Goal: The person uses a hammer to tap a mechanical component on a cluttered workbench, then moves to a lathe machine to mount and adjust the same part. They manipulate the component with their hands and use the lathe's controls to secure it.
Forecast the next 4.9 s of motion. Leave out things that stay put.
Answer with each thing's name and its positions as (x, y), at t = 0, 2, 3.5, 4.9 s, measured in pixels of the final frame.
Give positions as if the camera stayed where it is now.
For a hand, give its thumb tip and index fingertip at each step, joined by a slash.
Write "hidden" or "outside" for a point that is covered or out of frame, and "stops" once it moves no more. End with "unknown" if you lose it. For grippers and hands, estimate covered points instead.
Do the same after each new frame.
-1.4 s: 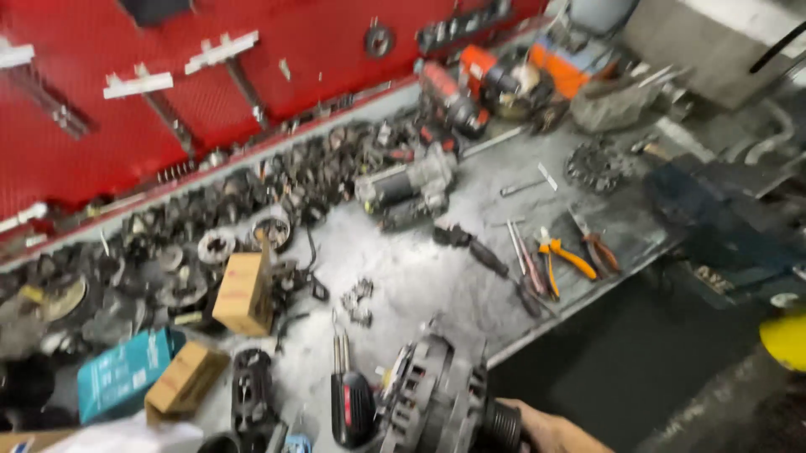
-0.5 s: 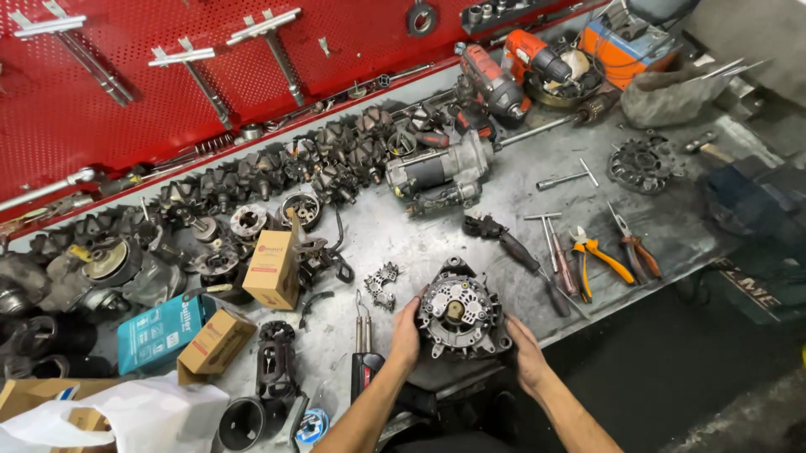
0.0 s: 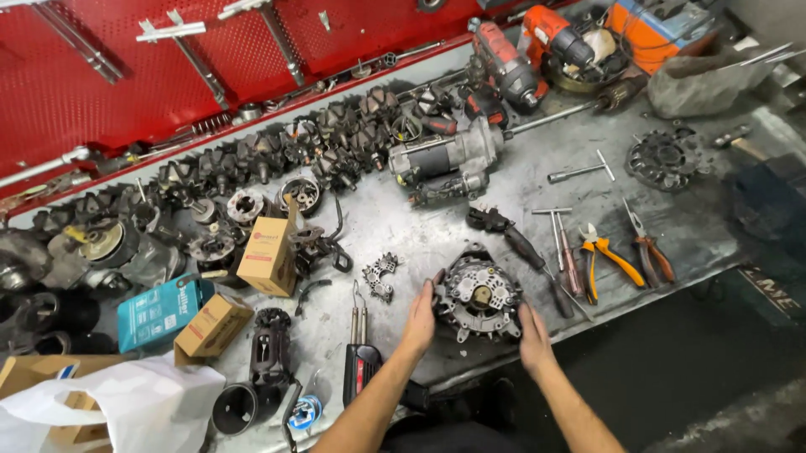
alternator: (479, 298) hidden (460, 311) (460, 311)
black plastic voltage regulator: (486, 219) (486, 219) (486, 219) (555, 331)
right hand: (519, 314)/(517, 305) (595, 369)/(589, 370) (501, 214)/(480, 210) (586, 322)/(575, 294)

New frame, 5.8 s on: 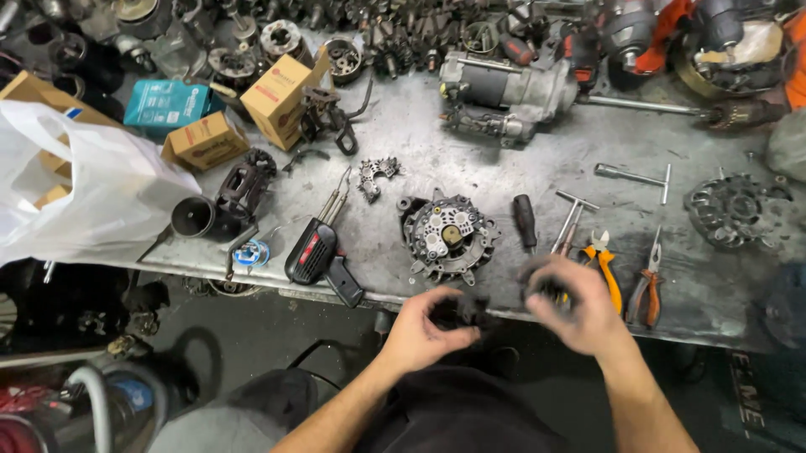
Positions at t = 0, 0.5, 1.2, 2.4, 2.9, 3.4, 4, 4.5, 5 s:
black plastic voltage regulator: (461, 313) (441, 307) (456, 286) (463, 253) stops
left hand: (473, 337)/(468, 304) (437, 324)/(427, 302) (448, 304)/(432, 283) (462, 280)/(442, 226) (455, 284)/(441, 227) (466, 282)/(443, 227) (457, 276)/(444, 225) stops
right hand: (527, 303)/(529, 290) (510, 252)/(510, 238) (504, 253)/(508, 243) (511, 258)/(511, 249) (490, 260)/(492, 245) (490, 260)/(488, 248) (494, 261)/(499, 251) (478, 270)/(481, 262) (478, 272)/(481, 263)

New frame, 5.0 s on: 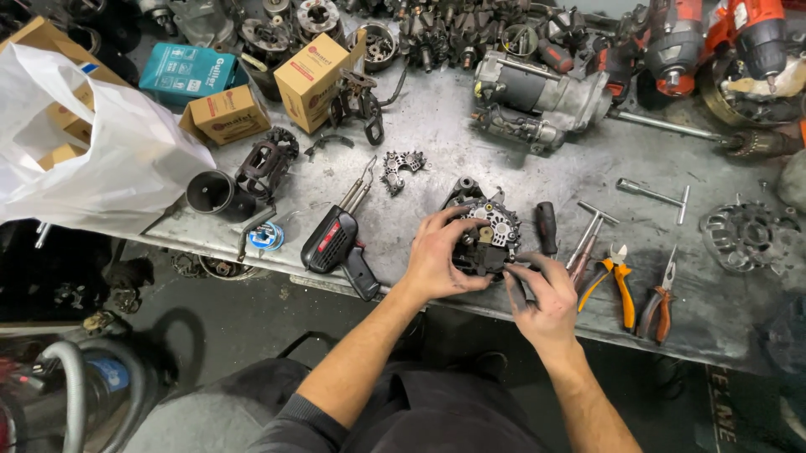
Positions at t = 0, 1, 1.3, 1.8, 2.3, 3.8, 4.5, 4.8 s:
left hand: (485, 278)/(481, 222) (486, 279)/(482, 223) (488, 278)/(483, 224) (486, 281)/(479, 223) (397, 231)/(379, 208) (387, 154)/(383, 154) (475, 236)/(478, 215) (490, 309)/(501, 289)
right hand: (509, 273)/(513, 264) (509, 277)/(512, 266) (511, 275)/(515, 261) (589, 276)/(600, 269) (559, 301)/(565, 288) (579, 363)/(589, 347) (545, 316)/(551, 303) (498, 312)/(499, 299)

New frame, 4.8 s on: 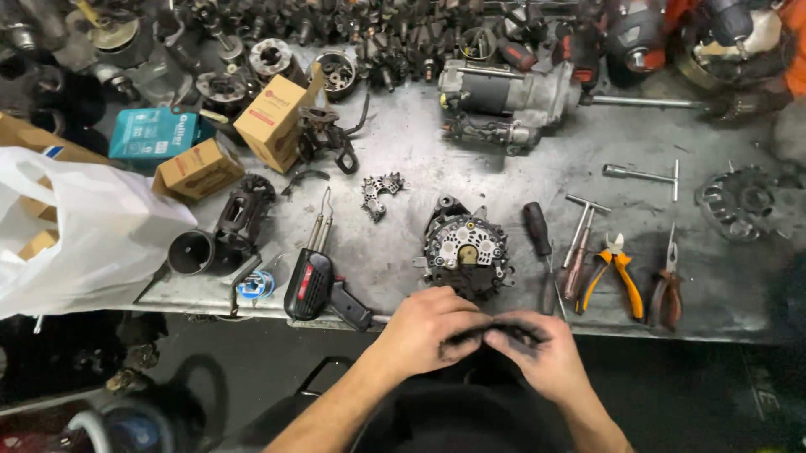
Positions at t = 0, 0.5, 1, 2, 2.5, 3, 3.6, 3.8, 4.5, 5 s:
alternator: (465, 253) (465, 253) (455, 265) (530, 252) (530, 252) (443, 257) (426, 253) (427, 256) (427, 261) (439, 259)
left hand: (478, 346)/(486, 324) (387, 239)/(398, 242) (394, 249)/(400, 247) (325, 326)/(341, 309) (363, 311)/(370, 310) (445, 309)/(419, 240) (437, 300)/(416, 236) (436, 299)/(416, 234) (427, 304)/(403, 243) (382, 310)/(431, 309)
right hand: (494, 338)/(494, 323) (516, 245)/(515, 247) (479, 234)/(463, 244) (718, 136)/(712, 139) (703, 179)/(710, 168) (459, 269)/(450, 253) (449, 271)/(436, 266) (448, 266)/(440, 263) (428, 252)/(432, 231) (434, 363)/(420, 341)

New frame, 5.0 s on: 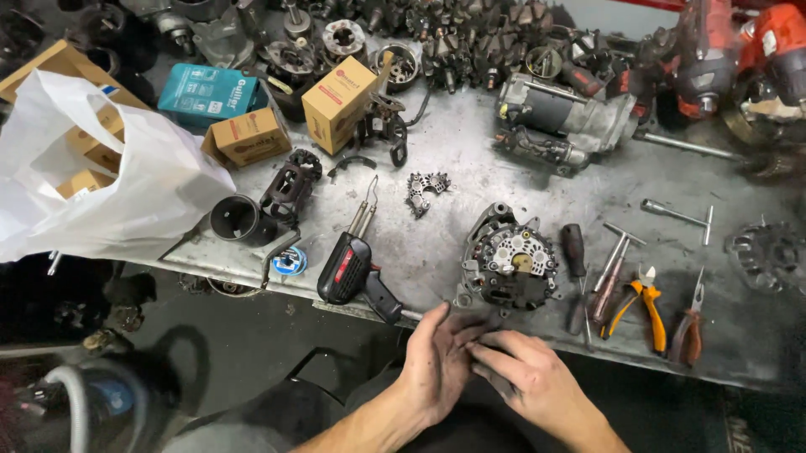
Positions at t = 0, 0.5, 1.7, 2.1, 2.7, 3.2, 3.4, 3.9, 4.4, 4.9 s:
left hand: (442, 306)/(489, 314) (500, 323)/(489, 254) (517, 312)/(517, 246) (515, 312)/(500, 272) stops
right hand: (486, 369)/(477, 344) (573, 314)/(578, 301) (560, 294)/(554, 274) (555, 292)/(560, 277) (550, 292)/(560, 276) (562, 301)/(559, 282) (571, 302)/(561, 282) (592, 304)/(559, 283) (571, 299)/(559, 279) (584, 302)/(565, 279)

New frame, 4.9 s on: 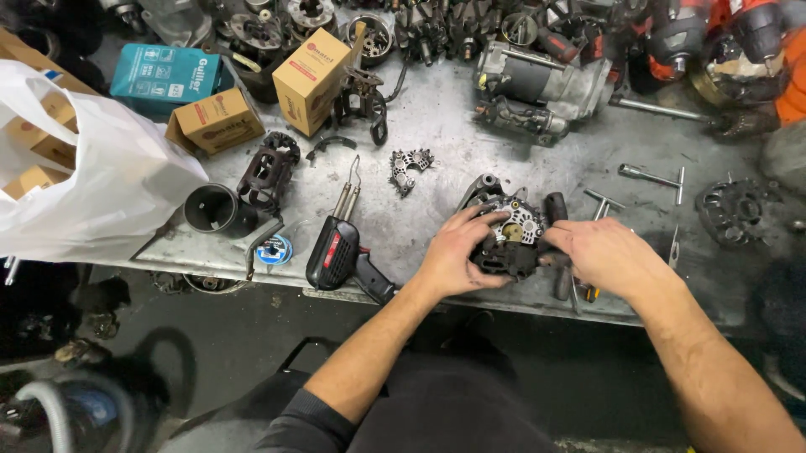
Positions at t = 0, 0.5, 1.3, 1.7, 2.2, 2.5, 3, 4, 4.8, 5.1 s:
screwdriver with reddish-brown handle: hidden hidden hidden (590, 266) (634, 249) (709, 234) (576, 232) (543, 252) (527, 240) (522, 253)
left hand: (505, 280)/(489, 241) (505, 280)/(489, 241) (506, 279)/(493, 241) (504, 277)/(489, 242) (505, 280)/(490, 245) (506, 282)/(493, 240) (506, 283)/(490, 239) (545, 281)/(545, 208) (500, 264)/(523, 234) (477, 285)/(495, 221)
right hand: (571, 263)/(552, 243) (536, 277)/(534, 215) (576, 268)/(556, 241) (583, 255)/(601, 248) (617, 254)/(667, 252) (728, 244)/(732, 221) (629, 220)/(572, 220) (507, 271)/(503, 244) (595, 272)/(536, 217) (556, 260)/(564, 225)

